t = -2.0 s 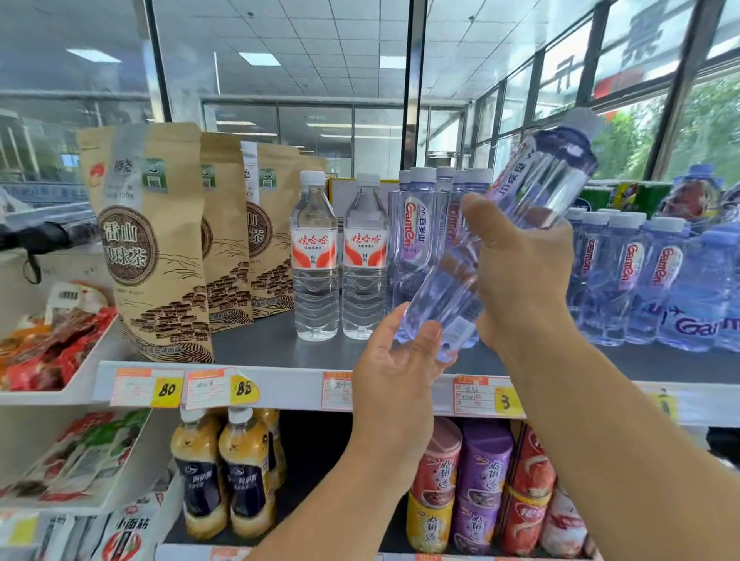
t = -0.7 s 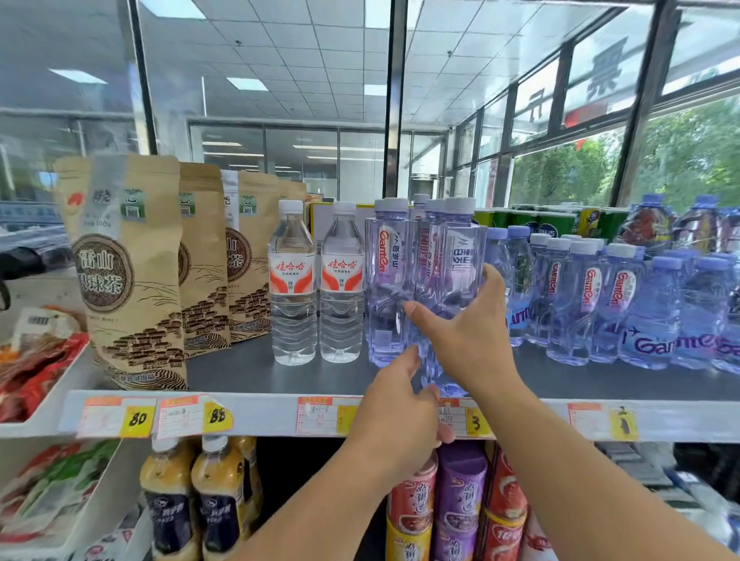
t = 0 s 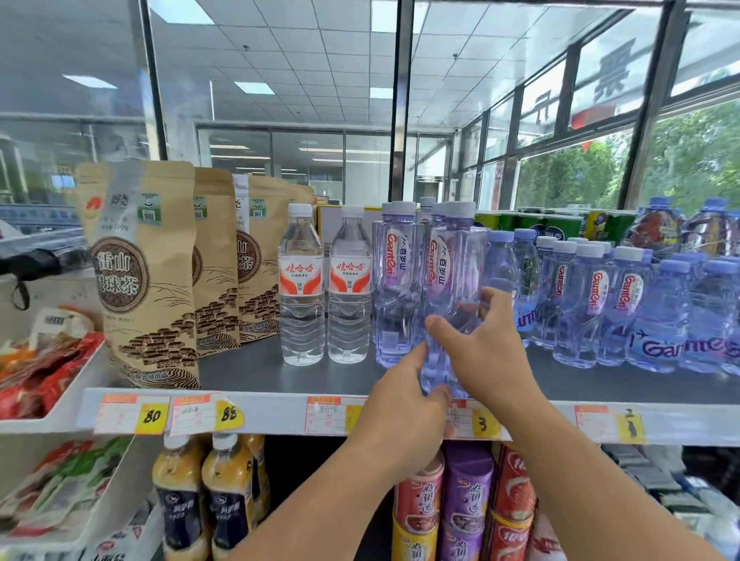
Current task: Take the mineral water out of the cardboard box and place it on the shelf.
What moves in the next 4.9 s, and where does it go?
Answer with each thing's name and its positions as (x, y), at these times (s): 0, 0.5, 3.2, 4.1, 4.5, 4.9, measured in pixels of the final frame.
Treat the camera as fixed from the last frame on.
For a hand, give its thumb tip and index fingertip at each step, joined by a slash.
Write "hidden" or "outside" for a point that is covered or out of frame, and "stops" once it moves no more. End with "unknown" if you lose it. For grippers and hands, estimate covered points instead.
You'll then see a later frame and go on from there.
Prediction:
tall Ganten water bottle with white cap: (453, 298) (457, 298) hidden hidden (454, 319) (454, 319)
tall Ganten water bottle with white cap: hidden hidden outside outside outside (341, 271)
left hand: (448, 380)/(427, 329) (452, 382)/(435, 332) outside outside (20, 482)/(139, 382) (371, 292)/(328, 272)
right hand: (433, 315)/(471, 288) (437, 311)/(479, 278) outside outside (15, 158)/(77, 200) (310, 129)/(365, 178)

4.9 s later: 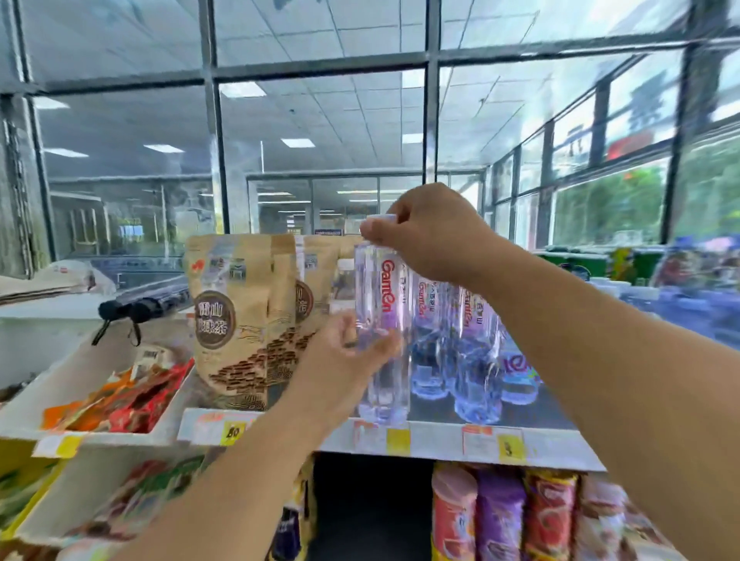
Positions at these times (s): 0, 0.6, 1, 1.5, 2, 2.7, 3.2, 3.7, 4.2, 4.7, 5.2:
tall Ganten water bottle with white cap: (384, 318) (432, 341) (432, 342) (431, 332) stops
round water bottle with purple cap and colorful label: outside outside outside outside outside outside outside outside outside outside (134, 397)
left hand: (406, 333)/(373, 317) (446, 348)/(415, 322) (427, 347)/(405, 318) outside/(270, 560) outside outside outside outside outside outside (159, 533)/(130, 427)
right hand: (361, 220)/(400, 248) (416, 264)/(453, 267) (415, 255)/(421, 261) (236, 485)/(264, 503) outside outside outside outside outside outside (126, 375)/(159, 369)

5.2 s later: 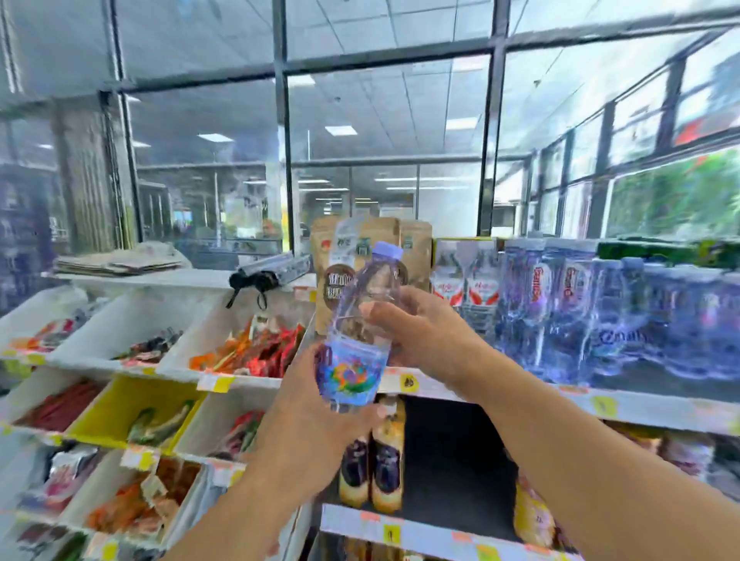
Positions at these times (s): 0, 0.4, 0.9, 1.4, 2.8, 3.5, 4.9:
round water bottle with purple cap and colorful label: (361, 327) (439, 300) (656, 300) (685, 320) (654, 317) stops
left hand: (388, 416)/(352, 349) (471, 363)/(411, 310) (683, 346)/(641, 308) (708, 369)/(670, 323) (581, 372)/(593, 370) outside outside
right hand: (358, 311)/(361, 312) (431, 270)/(442, 271) (651, 260)/(655, 251) (672, 295)/(704, 268) (565, 312)/(556, 310) outside outside

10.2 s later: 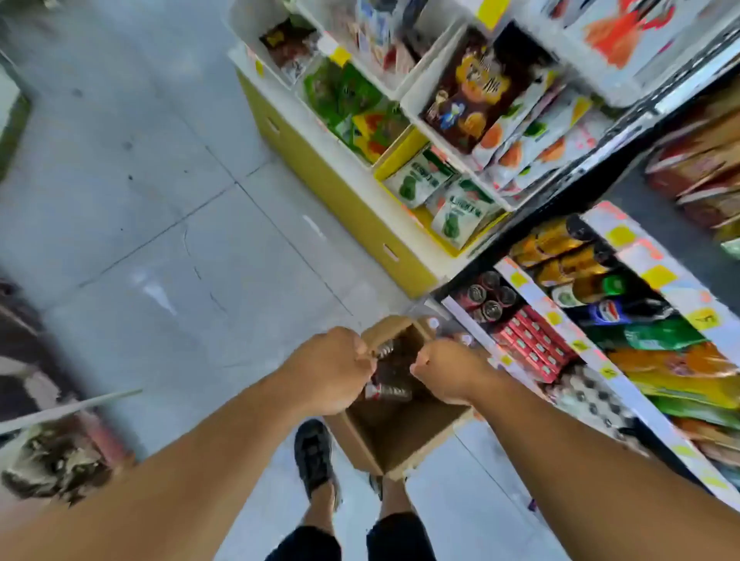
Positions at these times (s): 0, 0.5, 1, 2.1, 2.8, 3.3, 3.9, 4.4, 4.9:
small Ganten water bottle with white cap: hidden (383, 371) (379, 374) (477, 246) hidden hidden hidden hidden hidden
left hand: (366, 361)/(348, 380) (383, 399)/(380, 404) (379, 394)/(378, 397) (460, 291)/(463, 256) unknown
right hand: (415, 362)/(425, 383) (392, 389)/(393, 372) (370, 376)/(368, 367) (504, 231)/(503, 208) unknown

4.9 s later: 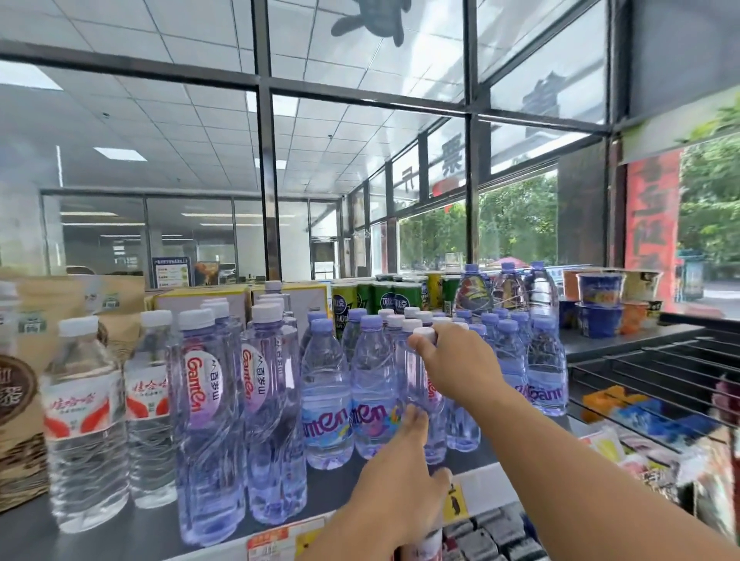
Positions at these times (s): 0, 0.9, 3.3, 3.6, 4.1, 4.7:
left hand: (451, 460)/(423, 397) outside unknown
right hand: (412, 332)/(432, 348) outside unknown

